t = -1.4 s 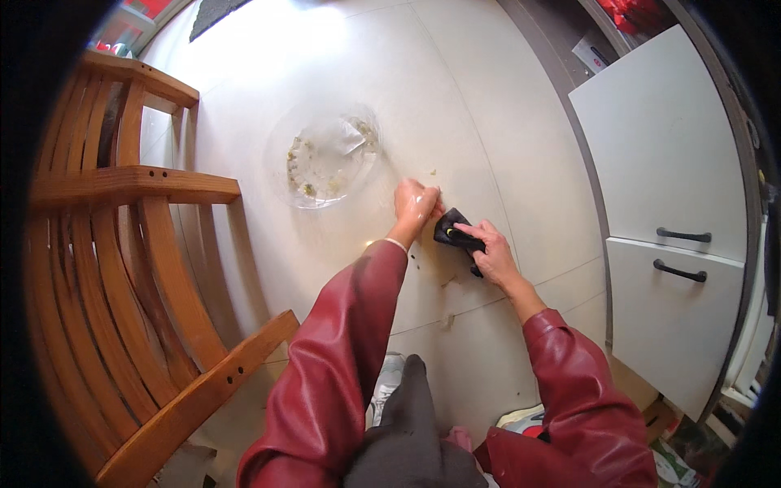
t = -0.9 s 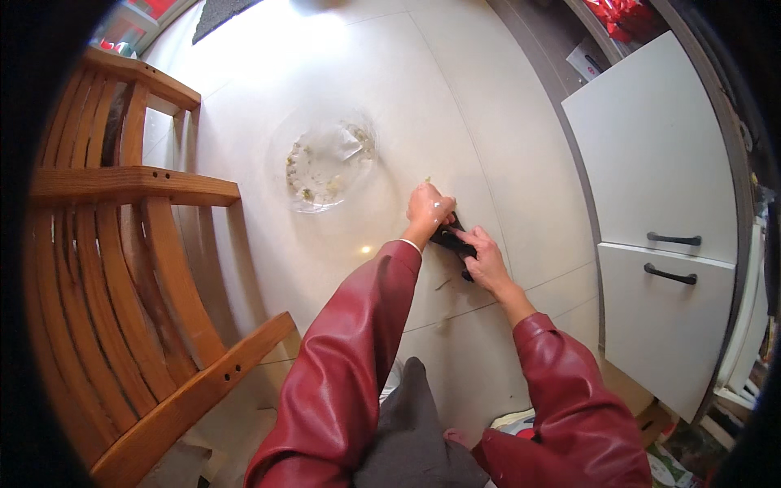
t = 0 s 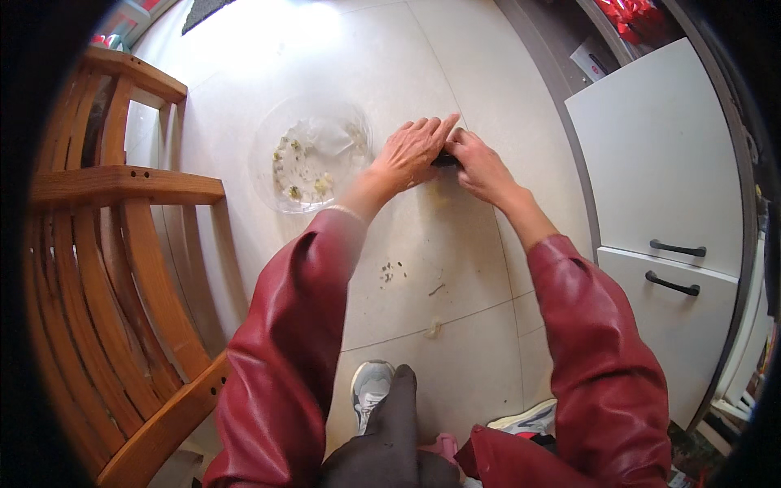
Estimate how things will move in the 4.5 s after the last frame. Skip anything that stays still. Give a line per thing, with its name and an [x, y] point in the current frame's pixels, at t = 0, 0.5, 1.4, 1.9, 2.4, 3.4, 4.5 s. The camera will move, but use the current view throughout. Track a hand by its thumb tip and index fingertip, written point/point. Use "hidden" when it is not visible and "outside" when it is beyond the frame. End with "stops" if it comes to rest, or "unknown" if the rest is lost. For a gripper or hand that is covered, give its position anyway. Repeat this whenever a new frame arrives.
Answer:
dark folded cleaning cloth: [448, 151] [416, 263] [354, 270] [354, 271] [299, 235] [389, 256] [433, 310]
clear round plastic container with scraps: [312, 156] [312, 156] [349, 142] [440, 168] stops
left hand: [439, 162]/[447, 133] [407, 273]/[416, 253] [341, 195]/[329, 177] [397, 243]/[368, 200] [293, 260]/[292, 233] [376, 287]/[385, 263] [423, 328]/[435, 312]
right hand: [459, 160]/[448, 151] [440, 270]/[423, 261] [380, 273]/[355, 263] [387, 277]/[368, 265] [314, 245]/[300, 240] [402, 271]/[392, 265] [461, 325]/[447, 312]

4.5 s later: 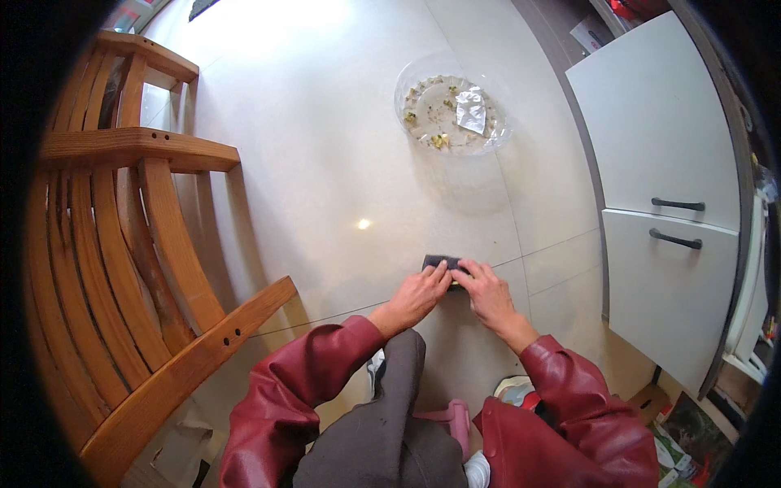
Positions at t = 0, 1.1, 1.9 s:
dark folded cleaning cloth: [445, 267] [550, 351] [434, 299]
left hand: [436, 285]/[447, 269] [460, 295]/[482, 283] [377, 315]/[374, 292]
right hand: [473, 282]/[459, 268] [545, 368]/[558, 346] [426, 305]/[461, 290]

